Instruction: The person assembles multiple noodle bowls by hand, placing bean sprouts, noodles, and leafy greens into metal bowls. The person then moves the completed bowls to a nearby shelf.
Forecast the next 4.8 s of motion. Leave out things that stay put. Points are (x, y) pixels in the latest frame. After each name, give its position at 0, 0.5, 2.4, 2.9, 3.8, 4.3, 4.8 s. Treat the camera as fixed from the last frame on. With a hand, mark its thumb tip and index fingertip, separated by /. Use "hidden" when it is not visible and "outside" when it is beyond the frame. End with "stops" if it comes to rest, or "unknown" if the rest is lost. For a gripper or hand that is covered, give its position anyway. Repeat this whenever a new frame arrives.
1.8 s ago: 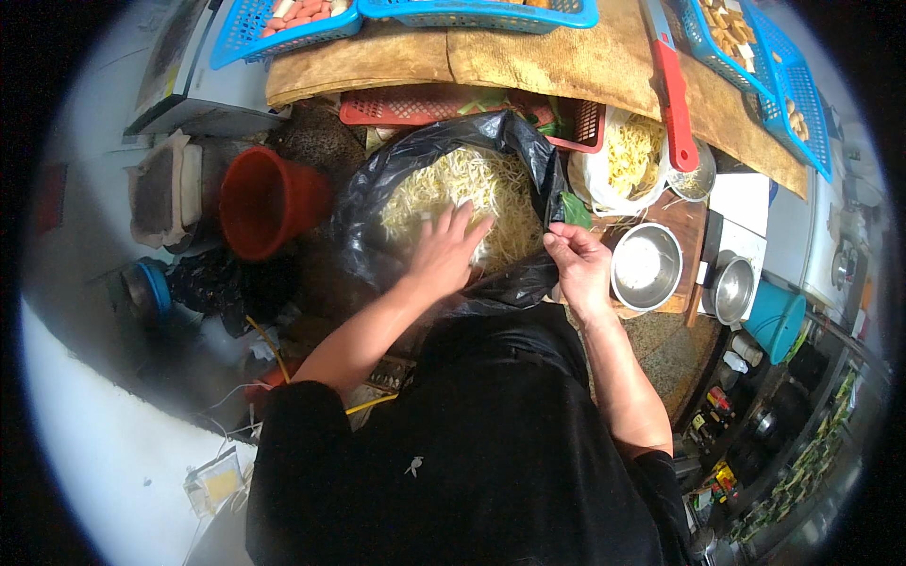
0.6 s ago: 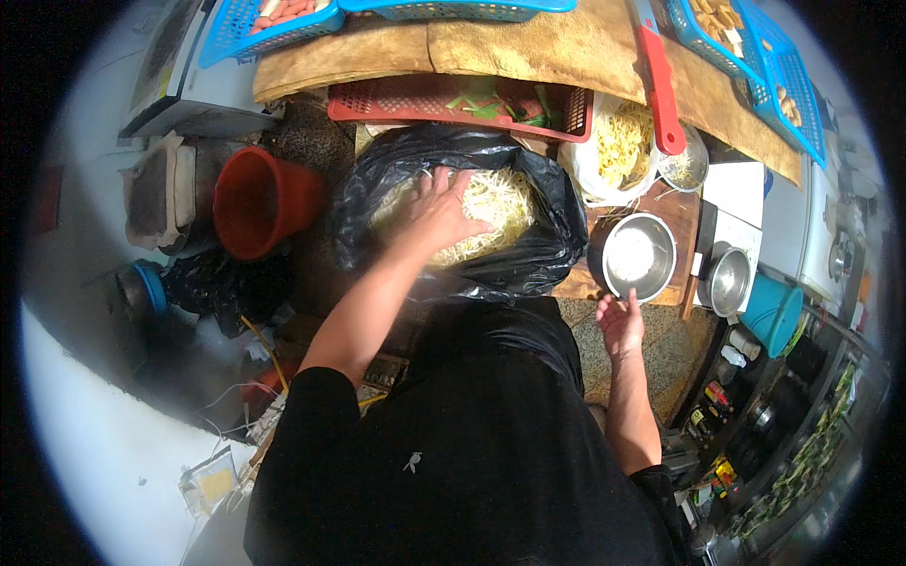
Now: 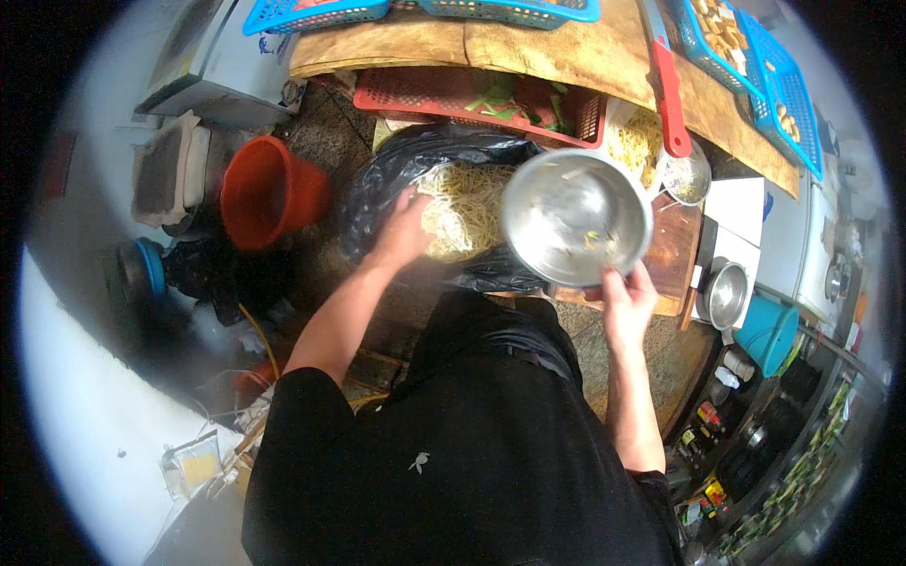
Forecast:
metal bowl: (576, 218) (492, 213) (514, 219) (514, 220) (644, 264) (636, 253) (639, 253)
handful of bean sprouts: (436, 215) (482, 210) (513, 212) (517, 217) (642, 262) (632, 250) (637, 252)
handful of yellow noodles: hidden hidden hidden hidden hidden (614, 162) (645, 155)
left hand: (429, 236)/(431, 197) (485, 228)/(488, 184) (510, 228)/(474, 172) (506, 251)/(516, 222) (631, 187)/(646, 161) (619, 164)/(619, 154) (648, 156)/(647, 149)
right hand: (607, 269)/(609, 253) (526, 237)/(528, 231) (539, 250)/(535, 246) (549, 251)/(546, 240) (658, 294)/(656, 289) (645, 285)/(648, 269) (654, 284)/(651, 274)

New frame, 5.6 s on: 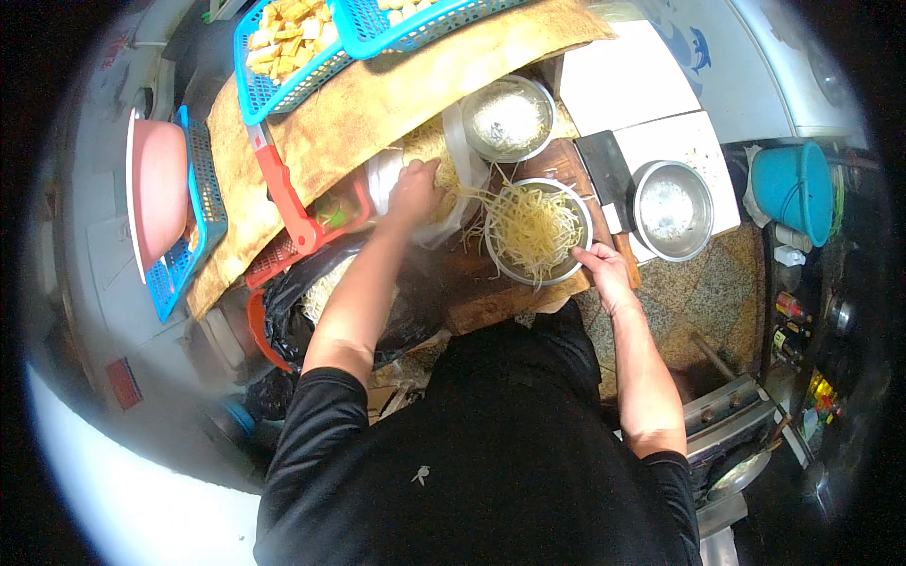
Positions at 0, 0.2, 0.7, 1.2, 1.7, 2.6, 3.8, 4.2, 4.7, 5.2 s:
metal bowl: (538, 232) (537, 232) (534, 233) (555, 256) (551, 223) (551, 218) (555, 217) (553, 218) (553, 231) (563, 236)
handful of yellow noodles: (535, 229) (534, 229) (530, 219) (551, 253) (550, 219) (550, 213) (554, 214) (561, 219) (555, 227) (564, 236)
left hand: (437, 184)/(435, 159) (426, 166)/(420, 155) (543, 249)/(546, 231) (488, 200)/(512, 202) (524, 182)/(522, 161) (506, 139)/(513, 114) (519, 137)/(496, 150) (532, 199)/(533, 207) (528, 257)/(540, 245) (500, 285)/(506, 279)
right hand: (575, 250)/(580, 259) (576, 250)/(581, 258) (570, 256)/(573, 261) (593, 285)/(596, 289) (574, 253)/(582, 263) (569, 258)/(578, 268) (571, 257)/(578, 265) (571, 252)/(575, 259) (576, 263)/(582, 275) (603, 280)/(595, 296)

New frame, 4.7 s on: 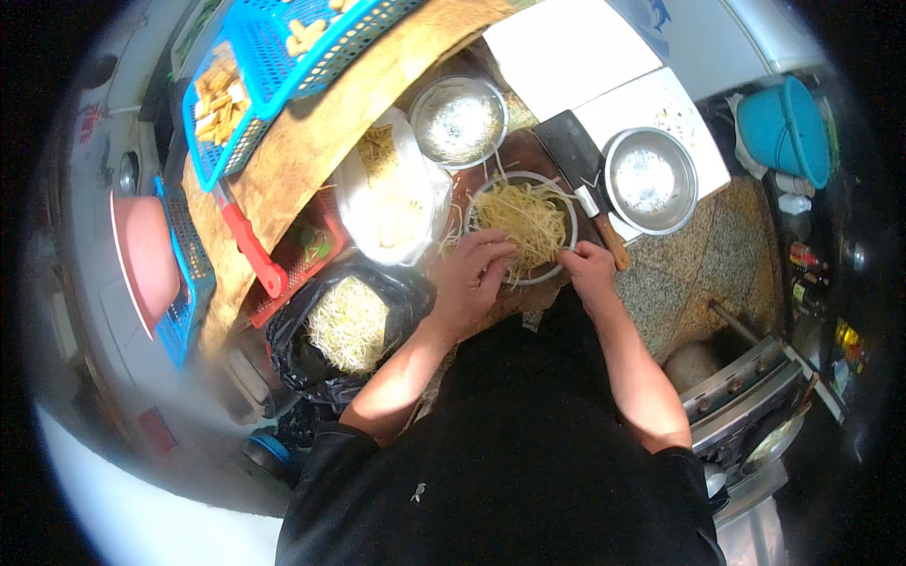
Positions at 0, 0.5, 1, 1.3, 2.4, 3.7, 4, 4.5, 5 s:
metal bowl with food scraps: (459, 122) (459, 122) (459, 122) (459, 122) (459, 122) (466, 149) (536, 178) (544, 187) (581, 152)
left hand: (499, 259)/(508, 245) (479, 291)/(484, 284) (521, 295)/(525, 287) (576, 331)/(576, 318) (455, 204)/(460, 205) (446, 205)/(440, 214) (492, 221)/(486, 215) (496, 238)/(489, 227) (496, 232)/(487, 217)
right hand: (560, 254)/(568, 265) (592, 266)/(587, 284) (661, 226)/(653, 229) (659, 208)/(655, 211) (663, 304)/(660, 298) (655, 247)/(648, 240) (591, 199)/(577, 164) (606, 194)/(593, 150) (611, 197)/(608, 184)

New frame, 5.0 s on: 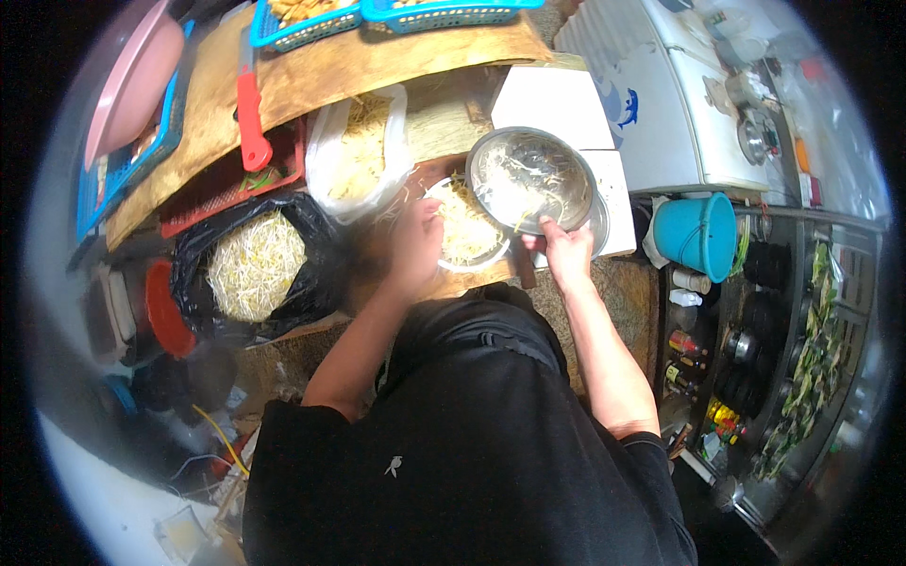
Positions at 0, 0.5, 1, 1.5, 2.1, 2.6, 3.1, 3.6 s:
metal bowl with food scraps: (531, 181) (652, 237) (632, 287) hidden hidden hidden hidden hidden
empty metal bowl: (596, 226) (596, 226) (584, 215) (611, 220) (583, 214) (562, 219) (569, 219) (591, 209)
clear plastic bag: hidden hidden hidden hidden hidden hidden (534, 169) (605, 197)
left hand: (437, 218)/(434, 204) (513, 267)/(515, 261) (535, 245)/(533, 252) (526, 244)/(519, 251) (502, 237)/(483, 243) (496, 244)/(481, 247) (510, 240)/(494, 241) (514, 241)/(502, 238)
right hand: (544, 219)/(543, 211) (631, 269)/(623, 265) (628, 309)/(620, 316) (571, 267)/(564, 249) (632, 221)/(629, 214) (570, 201)/(572, 187) (542, 188)/(534, 184) (626, 216)/(623, 209)

